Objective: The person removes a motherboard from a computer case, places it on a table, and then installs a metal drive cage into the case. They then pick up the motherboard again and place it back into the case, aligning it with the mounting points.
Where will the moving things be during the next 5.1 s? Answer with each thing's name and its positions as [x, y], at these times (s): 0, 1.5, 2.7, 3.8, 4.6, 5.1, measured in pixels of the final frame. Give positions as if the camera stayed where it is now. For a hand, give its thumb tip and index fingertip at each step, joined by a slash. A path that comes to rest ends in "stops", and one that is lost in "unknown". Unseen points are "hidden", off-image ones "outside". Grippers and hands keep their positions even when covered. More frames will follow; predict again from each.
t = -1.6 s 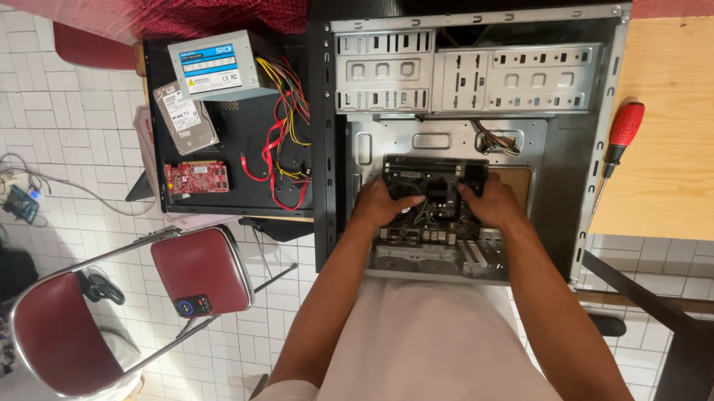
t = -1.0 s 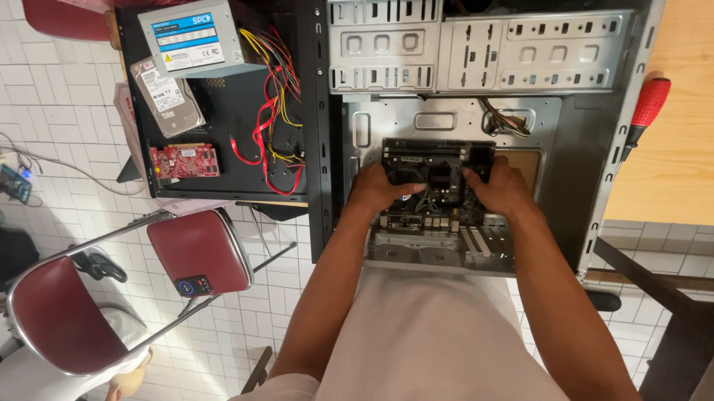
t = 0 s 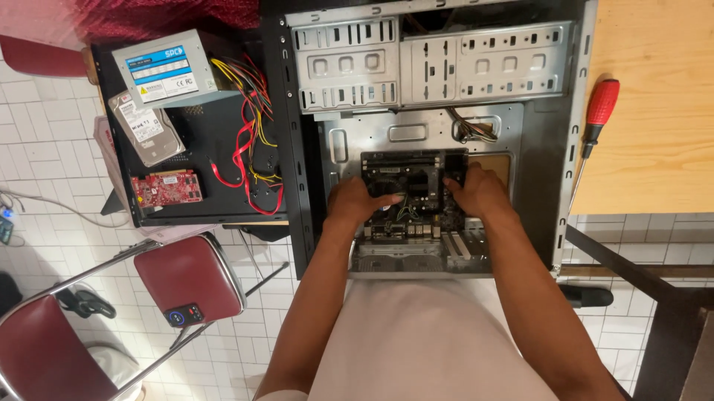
left hand: [401, 195]/[365, 206] [402, 175]/[386, 151] [388, 276]/[394, 256] [405, 204]/[359, 165] [408, 206]/[370, 153] [405, 206]/[371, 156]
right hand: [448, 178]/[474, 171] [428, 176]/[435, 149] [405, 177]/[411, 156] [450, 185]/[466, 186] stops

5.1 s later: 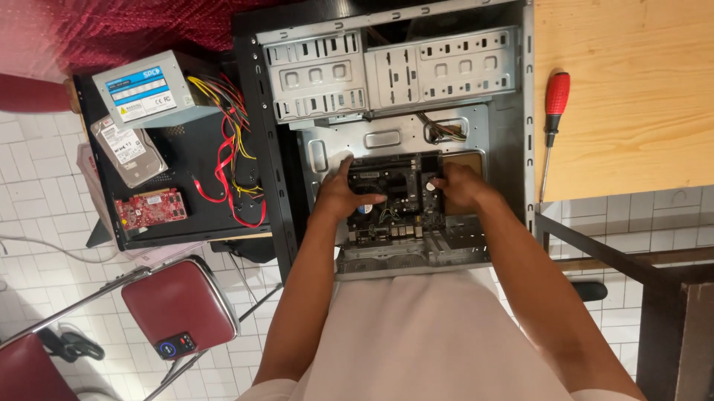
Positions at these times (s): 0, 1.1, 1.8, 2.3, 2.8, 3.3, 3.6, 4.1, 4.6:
left hand: [385, 204]/[349, 160] [380, 193]/[342, 159] [380, 189]/[339, 158] [379, 190]/[340, 160] [376, 192]/[334, 169] [379, 185]/[333, 163] [382, 189]/[340, 169] [382, 228]/[344, 189] [380, 220]/[339, 187]

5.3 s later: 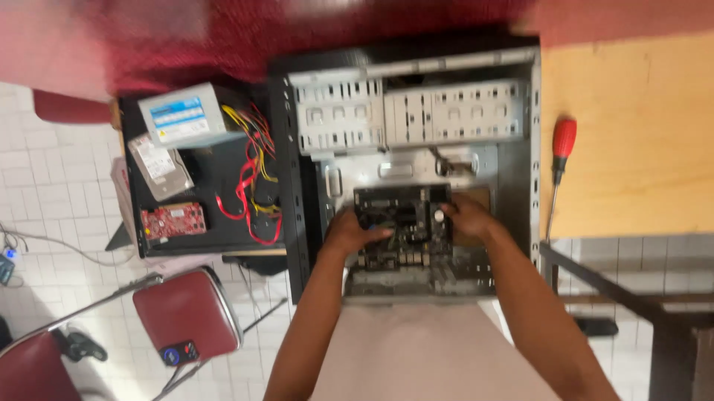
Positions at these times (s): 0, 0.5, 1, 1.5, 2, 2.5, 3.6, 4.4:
left hand: [400, 227]/[359, 207] [395, 225]/[350, 199] [395, 229]/[350, 200] [392, 231]/[353, 205] [391, 230]/[350, 202] [393, 223]/[346, 198] [394, 216]/[348, 192] [388, 232]/[347, 199]

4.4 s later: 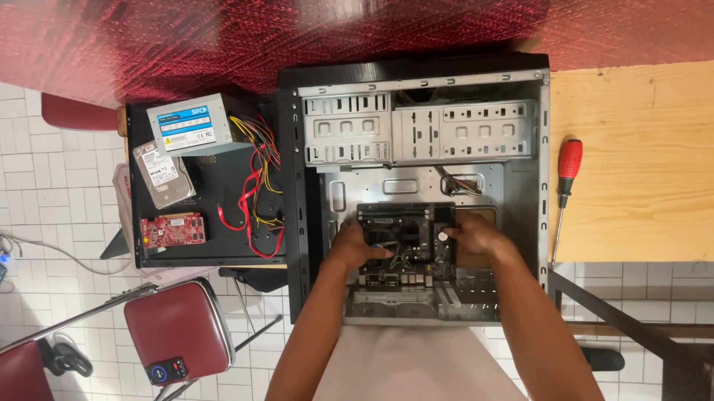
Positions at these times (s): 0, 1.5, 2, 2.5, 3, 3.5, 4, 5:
red-handled screwdriver: [564, 186] [564, 186] [564, 186] [564, 186] [564, 186] [564, 186] [564, 186] [589, 259]
left hand: [393, 254]/[352, 218] [253, 227]/[247, 222] [275, 205]/[270, 202] [232, 205]/[238, 210] [254, 242]/[246, 235] [262, 236]/[260, 227] [225, 237]/[229, 240] [382, 223]/[389, 234]
right hand: [445, 231]/[452, 230] [479, 254]/[483, 246] [505, 261]/[506, 262] [507, 258]/[509, 260] [513, 251]/[518, 250] [505, 258]/[508, 254] [614, 270]/[600, 264] [501, 247]/[488, 254]

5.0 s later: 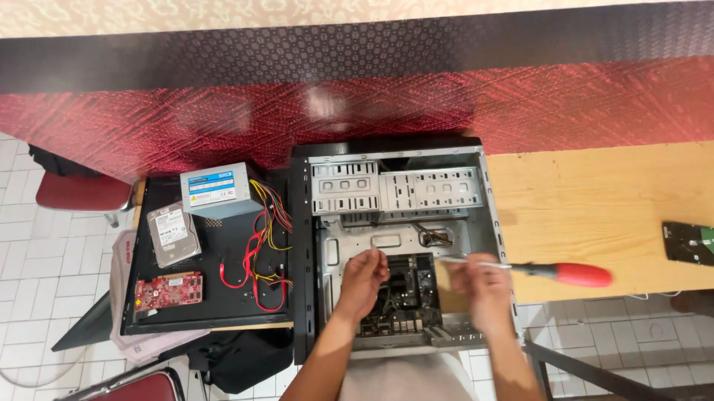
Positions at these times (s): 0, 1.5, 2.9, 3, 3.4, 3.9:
red-handled screwdriver: [538, 270] [500, 287] [508, 292] [505, 285] [502, 272] [481, 261]
small screw: hidden [408, 266] [426, 271] [426, 264] hidden hidden
left hand: [376, 256]/[381, 264] [402, 262]/[410, 263] [425, 271]/[428, 272] [425, 267]/[429, 268] [429, 242]/[427, 243] [432, 238]/[424, 267]
right hand: [472, 262]/[463, 271] [438, 270]/[432, 270] [495, 289]/[506, 263] [514, 284]/[517, 268] [504, 266]/[510, 271] [472, 255]/[486, 262]

